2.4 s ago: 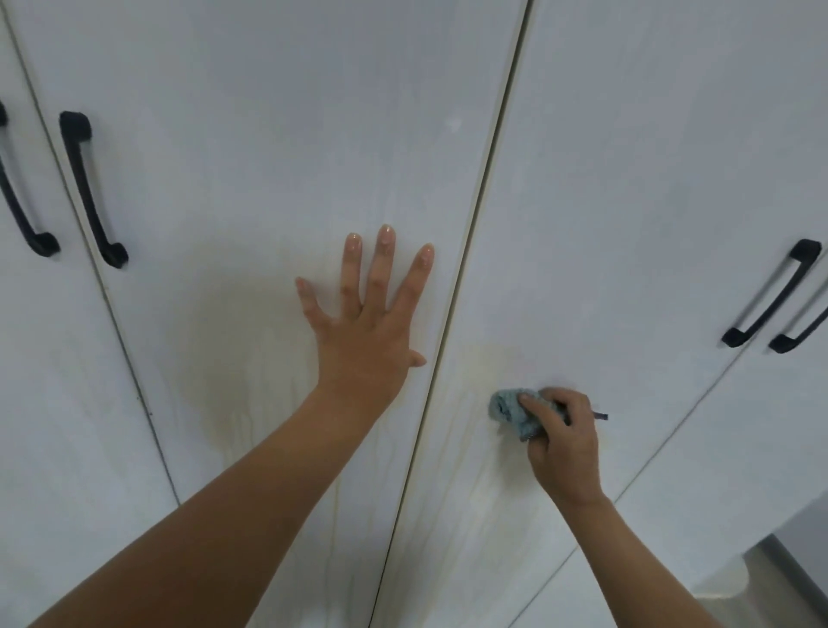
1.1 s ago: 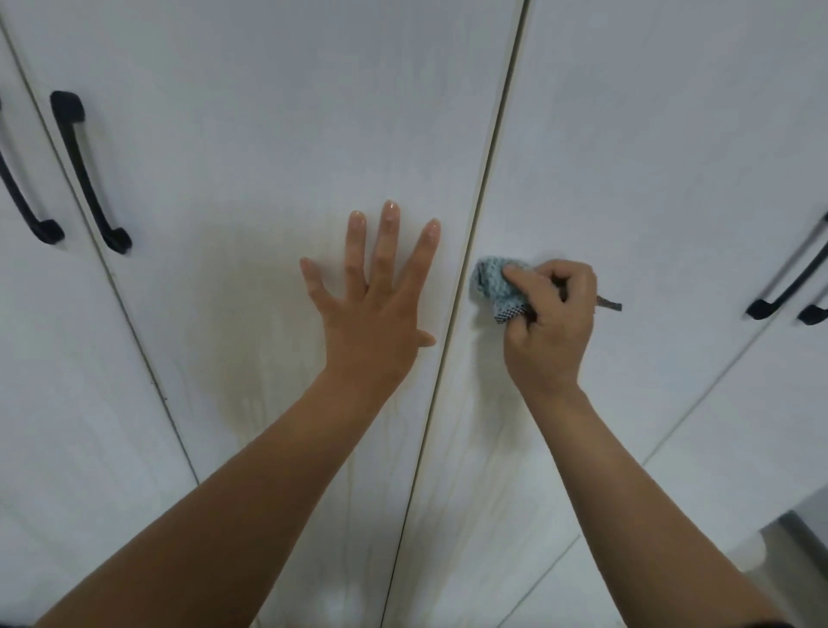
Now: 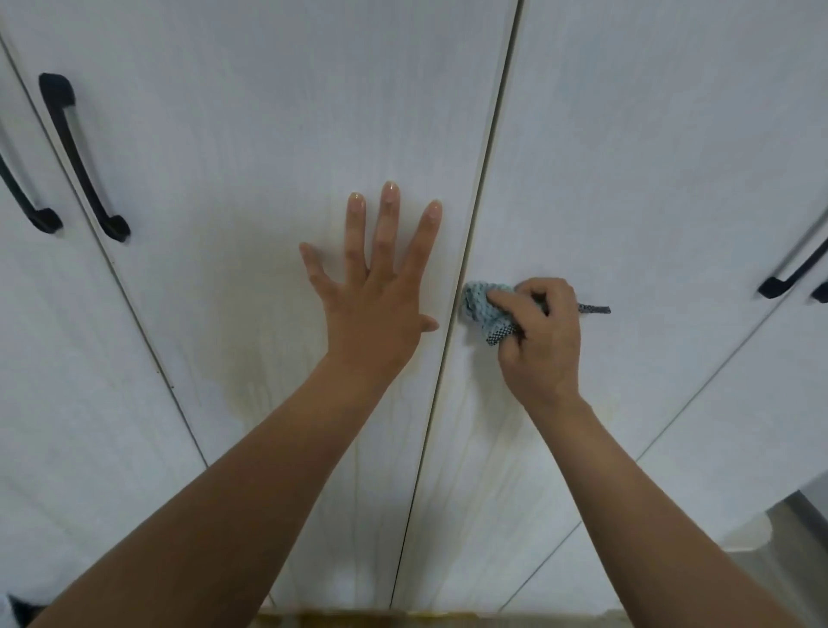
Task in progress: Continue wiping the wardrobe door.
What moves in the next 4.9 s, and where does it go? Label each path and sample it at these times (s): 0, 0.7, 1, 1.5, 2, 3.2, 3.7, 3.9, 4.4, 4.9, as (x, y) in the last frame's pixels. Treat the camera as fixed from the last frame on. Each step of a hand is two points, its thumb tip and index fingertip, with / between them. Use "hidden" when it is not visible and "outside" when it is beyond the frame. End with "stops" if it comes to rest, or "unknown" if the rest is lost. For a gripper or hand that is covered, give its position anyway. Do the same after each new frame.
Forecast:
blue-grey cleaning cloth: (493, 309) (484, 386) (537, 346) (539, 388) (557, 421) (634, 438) (608, 437) (622, 400) (598, 407) (565, 400)
left hand: (437, 326)/(417, 208) (434, 326)/(420, 204) (443, 326)/(421, 207) (440, 330)/(424, 206) (423, 392)/(417, 293) (431, 404)/(414, 292) (431, 402)/(414, 295) (448, 390)/(413, 299) (430, 398)/(416, 301) (431, 397)/(418, 300)
right hand: (520, 315)/(500, 291) (494, 380)/(491, 367) (564, 346)/(553, 325) (563, 381)/(553, 365) (581, 424)/(570, 408) (643, 447)/(640, 425) (615, 458)/(614, 428) (636, 424)/(632, 396) (605, 429)/(602, 403) (578, 421)/(576, 398)

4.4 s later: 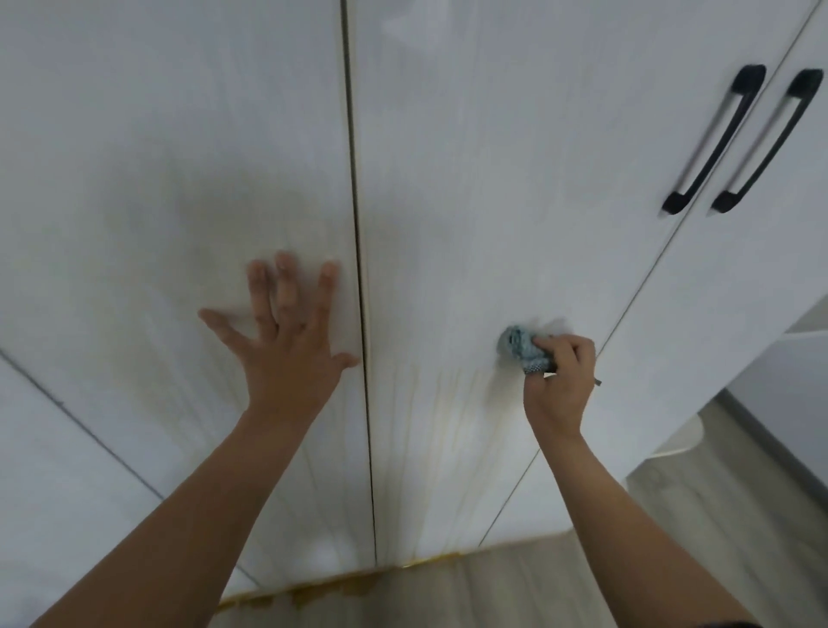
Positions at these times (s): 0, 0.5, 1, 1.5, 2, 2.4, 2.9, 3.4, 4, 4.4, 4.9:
blue-grey cleaning cloth: (529, 348) (496, 346) (458, 361) (417, 376) (384, 406) (392, 412) (396, 356) (393, 386) (398, 409) (389, 439) (415, 407)
left hand: (358, 366)/(320, 264) (359, 364)/(321, 264) (358, 365)/(320, 263) (354, 363)/(317, 262) (353, 364)/(321, 265) (351, 362)/(324, 272) (338, 423)/(333, 348) (344, 418)/(338, 350) (341, 430)/(339, 355) (366, 460)/(352, 406) (365, 465)/(354, 407)
right hand: (537, 368)/(532, 344) (510, 365)/(506, 342) (475, 374)/(466, 354) (432, 383)/(424, 365) (394, 400)/(389, 389) (403, 422)/(395, 407) (413, 362)/(402, 349) (416, 376)/(399, 370) (410, 401)/(400, 396) (393, 439)/(389, 434) (429, 418)/(417, 406)

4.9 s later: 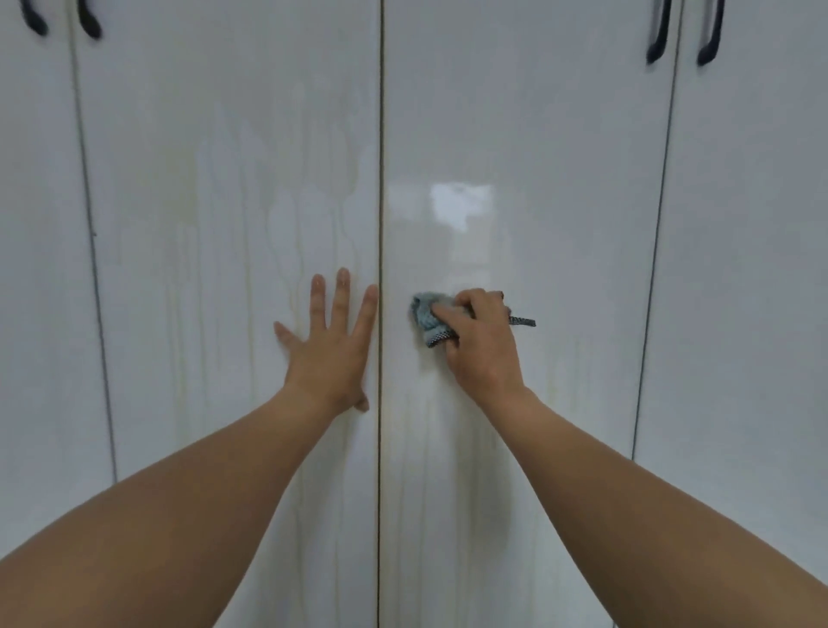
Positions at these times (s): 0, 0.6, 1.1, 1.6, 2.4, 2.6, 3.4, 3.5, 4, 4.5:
blue-grey cleaning cloth: (436, 317) (447, 355) (490, 338) (530, 298) (578, 301) (531, 397) (617, 283) (610, 330) (614, 355) (602, 363)
left hand: (370, 410)/(364, 283) (371, 409)/(364, 283) (373, 410)/(365, 282) (375, 404)/(366, 281) (385, 367)/(356, 310) stops
right hand: (453, 337)/(439, 317) (467, 359)/(452, 340) (506, 346)/(486, 323) (542, 308)/(536, 287) (600, 316)/(587, 291) (546, 410)/(533, 383) (640, 298)/(628, 276) (631, 355)/(623, 334) (628, 377)/(618, 357) (621, 376)/(604, 350)

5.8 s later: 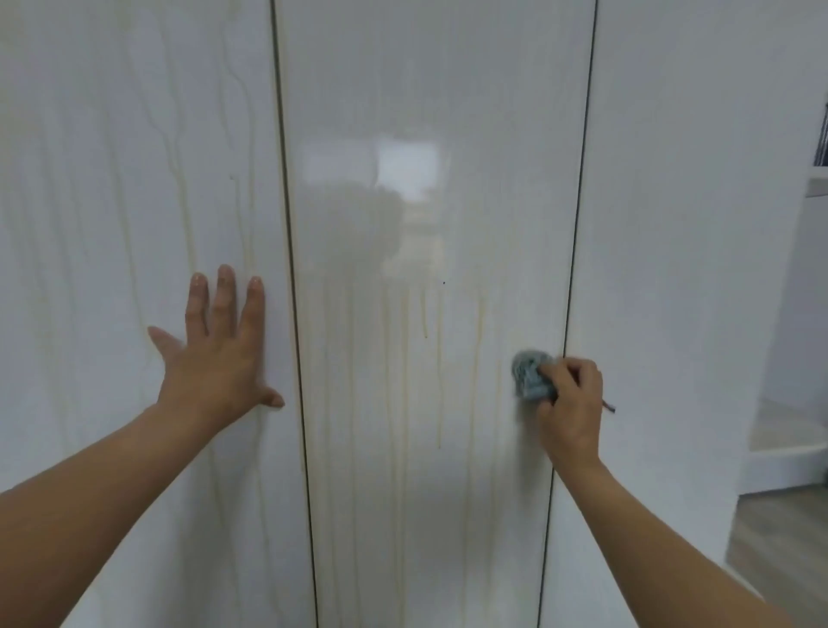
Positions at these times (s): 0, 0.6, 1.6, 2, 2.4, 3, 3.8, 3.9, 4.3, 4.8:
blue-grey cleaning cloth: (534, 375) (519, 446) (489, 249) (484, 307) (474, 404) (480, 415) (480, 454) (479, 495) (471, 217) (463, 229)
right hand: (551, 393)/(540, 368) (530, 455)/(522, 439) (513, 262)/(501, 225) (497, 315)/(485, 288) (477, 420)/(472, 395) (491, 429)/(485, 406) (490, 464)/(487, 446) (492, 509)/(482, 489) (499, 243)/(479, 207) (484, 248)/(467, 222)

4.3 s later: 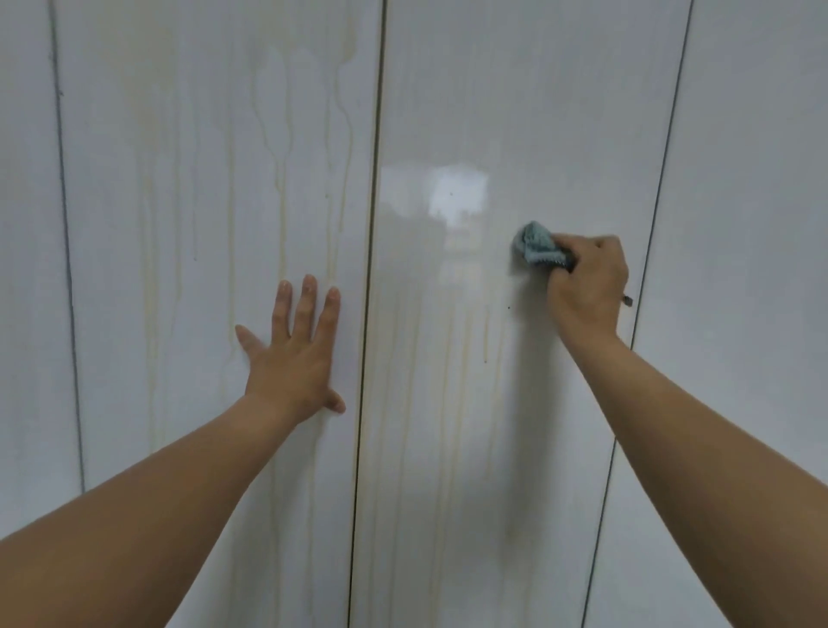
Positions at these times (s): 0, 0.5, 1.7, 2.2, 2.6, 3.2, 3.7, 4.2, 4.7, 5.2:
blue-grey cleaning cloth: (542, 247) (533, 258) (504, 289) (491, 323) (469, 439) (461, 486) (468, 488) (455, 494) (483, 235) (467, 278)
right hand: (569, 274)/(551, 239) (553, 278)/(537, 251) (531, 304)/(509, 271) (511, 337)/(496, 318) (481, 455)/(469, 421) (482, 486)/(467, 463) (477, 479)/(475, 466) (471, 494)/(462, 477) (513, 250)/(498, 220) (483, 290)/(469, 277)

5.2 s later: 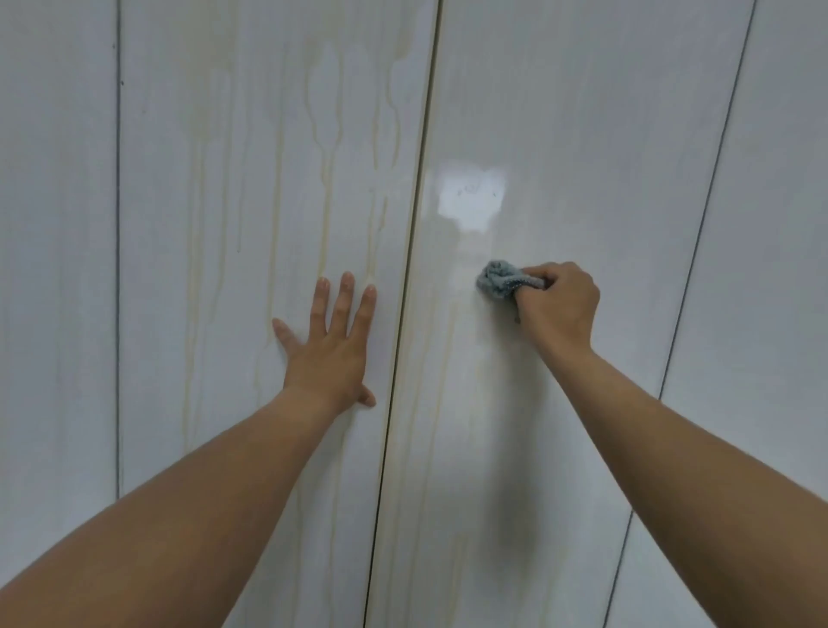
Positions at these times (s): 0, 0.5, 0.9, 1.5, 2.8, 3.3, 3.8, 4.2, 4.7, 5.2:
blue-grey cleaning cloth: (506, 280) (469, 394) (471, 408) (460, 462) (453, 501) (461, 273) (476, 230) (480, 249) (421, 339) (411, 385)
right hand: (523, 292)/(508, 279) (477, 400)/(478, 389) (487, 425)/(483, 406) (476, 454)/(475, 441) (472, 514)/(457, 490) (480, 281)/(474, 267) (496, 238)/(488, 221) (503, 253)/(489, 228) (431, 342)/(427, 324) (416, 391)/(415, 366)

